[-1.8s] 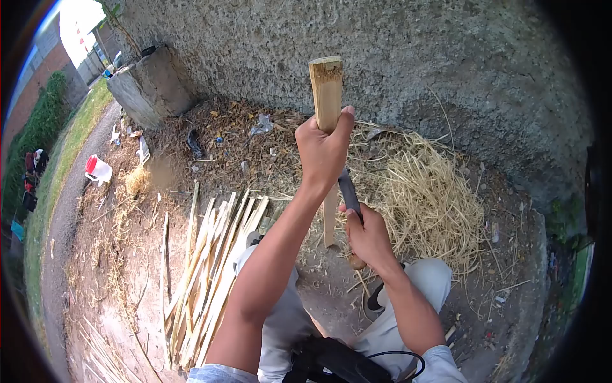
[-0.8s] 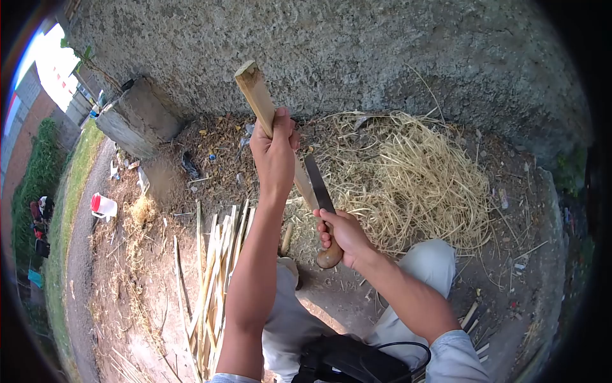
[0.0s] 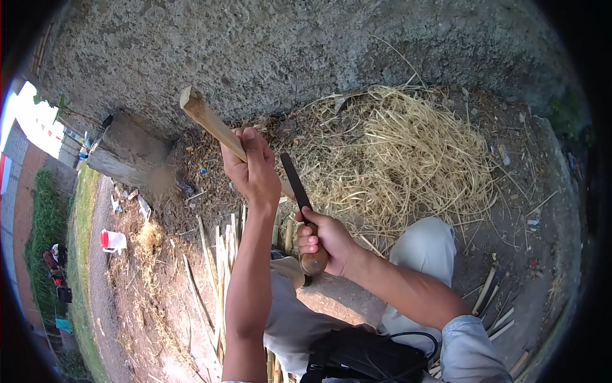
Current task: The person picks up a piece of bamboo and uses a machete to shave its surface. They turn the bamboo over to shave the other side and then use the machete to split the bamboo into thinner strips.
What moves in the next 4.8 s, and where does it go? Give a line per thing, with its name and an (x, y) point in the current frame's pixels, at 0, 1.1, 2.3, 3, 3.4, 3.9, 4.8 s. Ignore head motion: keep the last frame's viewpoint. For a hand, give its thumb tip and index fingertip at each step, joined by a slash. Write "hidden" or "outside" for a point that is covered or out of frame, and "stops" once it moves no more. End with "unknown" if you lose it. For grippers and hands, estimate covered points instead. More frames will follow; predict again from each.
long flat bamboo slat: (239, 148) (274, 160) (313, 145) (285, 157) (247, 184) (264, 159) (251, 180)
machete with wooden handle: (303, 204) (335, 174) (414, 150) (391, 160) (396, 181) (369, 161) (317, 216)
left hand: (245, 127)/(254, 147) (263, 132)/(281, 136) (241, 152)/(254, 147) (179, 166)/(204, 149) (190, 167)/(213, 175) (276, 152)/(290, 168) (224, 140)/(231, 159)
right hand: (304, 208)/(299, 219) (304, 195)/(316, 189) (436, 111)/(433, 126) (403, 121)/(404, 133) (382, 163)/(382, 167) (359, 164)/(360, 166) (322, 236)/(330, 241)

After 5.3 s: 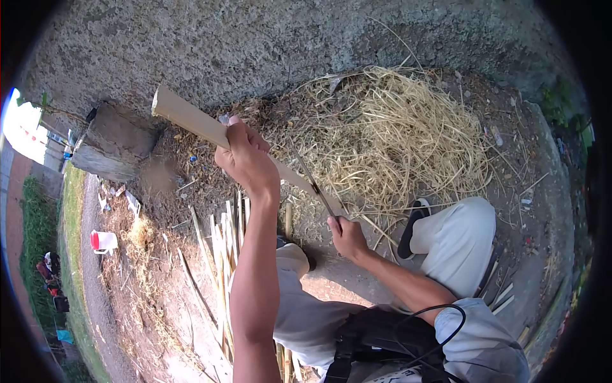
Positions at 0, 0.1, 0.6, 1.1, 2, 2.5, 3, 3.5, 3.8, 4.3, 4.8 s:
long flat bamboo slat: (270, 163) (274, 164) (278, 162) (280, 162) (275, 158) (265, 161) (261, 162) (261, 164) (253, 167) (249, 167) (265, 161)
machete with wooden handle: (322, 198) (321, 195) (330, 203) (336, 204) (335, 206) (332, 206) (326, 203) (326, 205) (324, 206) (320, 204) (320, 196)
left hand: (232, 120)/(246, 144) (235, 120)/(249, 144) (240, 116)/(253, 142) (242, 115)/(253, 139) (238, 119)/(248, 144) (229, 125)/(235, 149) (224, 125)/(233, 148) (224, 127)/(234, 150) (218, 134)/(226, 153) (216, 136)/(222, 156) (229, 125)/(239, 147)
right hand: (330, 220)/(336, 232) (327, 222)/(333, 232) (334, 222)/(333, 232) (340, 212)/(334, 222) (337, 210)/(332, 220) (335, 210)/(331, 221) (331, 208)/(327, 219) (330, 210)/(327, 222) (329, 211)/(326, 224) (325, 209)/(322, 222) (319, 203)/(324, 211)

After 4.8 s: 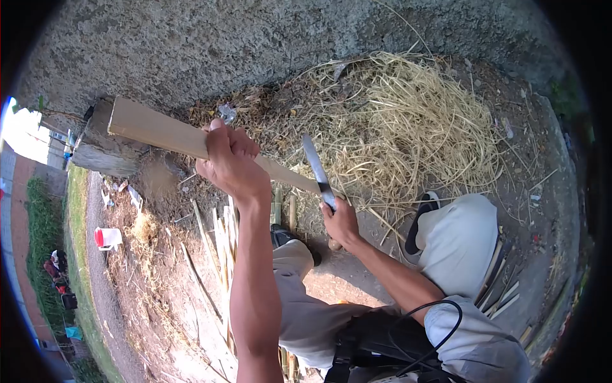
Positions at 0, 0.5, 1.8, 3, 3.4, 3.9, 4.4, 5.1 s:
long flat bamboo slat: (259, 164) (252, 175) (268, 167) (262, 172) (261, 171) (240, 179) (265, 173) (262, 170)
machete with wooden handle: (325, 191) (316, 194) (325, 192) (322, 192) (321, 194) (303, 193) (308, 189) (326, 196)
left hand: (216, 123)/(229, 148) (206, 141)/(220, 166) (223, 126)/(235, 153) (220, 129)/(228, 157) (218, 131)/(227, 158) (197, 146)/(208, 166) (221, 134)/(230, 161) (219, 129)/(229, 155)
right hand: (324, 200)/(329, 208) (321, 212)/(327, 212) (330, 216)/(334, 215) (327, 216)/(332, 219) (325, 217)/(330, 218) (313, 218)/(318, 219) (318, 217)/(323, 219) (326, 216)/(331, 220)

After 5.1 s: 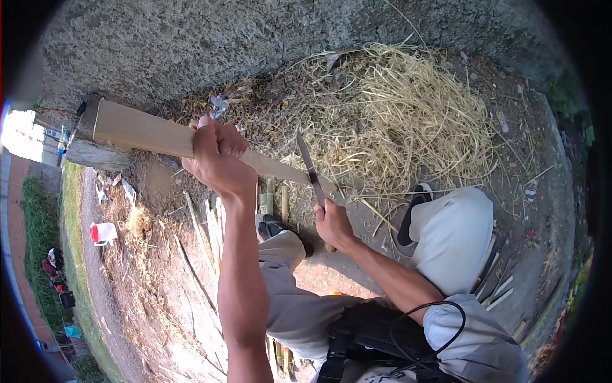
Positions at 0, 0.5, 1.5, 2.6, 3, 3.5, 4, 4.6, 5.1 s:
long flat bamboo slat: (248, 160) (251, 165) (248, 163) (252, 160) (254, 158) (249, 154) (249, 153) (252, 154) (235, 152)
machete with wooden handle: (317, 187) (296, 179) (322, 189) (334, 198) (337, 199) (343, 204) (338, 200) (334, 198) (346, 209)
left hand: (205, 120)/(215, 146) (206, 126)/(218, 153) (203, 125)/(215, 150) (206, 119)/(216, 148) (207, 116)/(218, 144) (204, 117)/(215, 143) (207, 113)/(216, 140) (210, 110)/(218, 137) (191, 114)/(202, 138)
right hand: (317, 206)/(321, 210) (308, 206)/(312, 207) (323, 210)/(326, 211) (340, 225)/(343, 225) (339, 220)/(342, 221) (347, 224)/(349, 222) (345, 225)/(348, 223) (339, 222)/(343, 224) (352, 235)/(354, 229)

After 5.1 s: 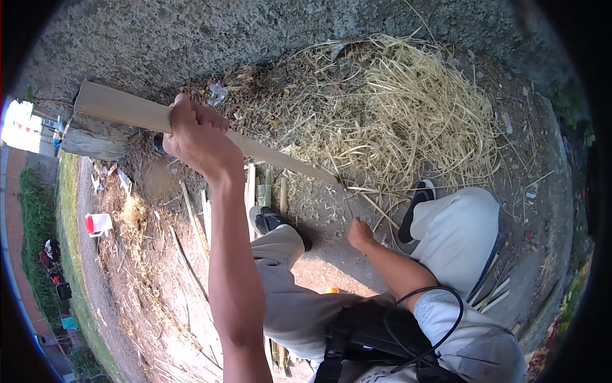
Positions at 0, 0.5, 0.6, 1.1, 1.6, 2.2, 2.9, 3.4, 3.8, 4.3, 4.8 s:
long flat bamboo slat: (234, 142) (253, 143) (255, 142) (252, 143) (248, 146) (178, 125) (285, 100) (289, 126) (286, 99) (256, 95) (229, 106)
machete with wooden handle: (347, 203) (350, 203) (349, 202) (350, 212) (351, 218) (358, 216) (343, 132) (346, 142) (347, 135) (336, 162) (326, 145)
left hand: (185, 99)/(197, 125) (209, 93)/(216, 124) (210, 91)/(215, 122) (209, 88)/(214, 119) (212, 86)/(219, 113) (179, 90)/(197, 95) (268, 40)/(293, 45) (233, 38)/(296, 69) (260, 29)/(313, 70) (240, 40)/(297, 81) (196, 50)/(259, 78)
right hand: (353, 230)/(355, 224) (351, 222)/(354, 224) (350, 218)/(353, 221) (353, 229)/(356, 236) (351, 230)/(349, 237) (355, 222)/(363, 230) (357, 141)/(353, 156) (354, 151)/(348, 162) (349, 148)/(345, 147) (336, 169)/(341, 174) (325, 168)/(325, 173)

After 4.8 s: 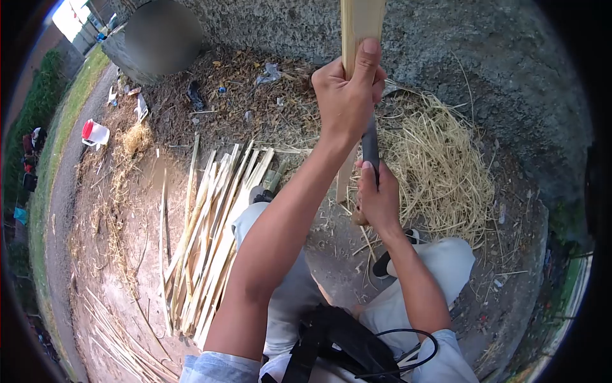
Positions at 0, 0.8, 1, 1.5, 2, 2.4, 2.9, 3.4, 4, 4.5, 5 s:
long flat bamboo slat: (357, 86) (347, 90) (355, 117) (348, 120) (340, 118) (354, 125) (363, 122) (362, 128) (358, 123) (356, 123) (351, 118)
machete with wooden handle: (371, 156) (377, 153) (374, 160) (344, 167) (342, 181) (344, 177) (343, 161) (340, 172) (345, 198) (342, 186) (343, 194)
left hand: (369, 40)/(380, 82) (364, 46)/(345, 38) (363, 54)/(347, 53) (346, 57)/(344, 71) (333, 58)/(329, 83) (351, 74)/(338, 92) (359, 72)/(342, 90) (358, 78)/(342, 91) (358, 78)/(338, 88) (353, 76)/(338, 87) (345, 70)/(332, 80)
right hand: (363, 172)/(358, 177) (370, 161)/(366, 173) (367, 170)/(366, 175) (343, 187)/(345, 201) (337, 201)/(336, 213) (339, 195)/(339, 206) (345, 190)/(345, 203) (339, 202)/(340, 211) (340, 211)/(343, 220) (336, 208)/(335, 216) (334, 210)/(336, 218)

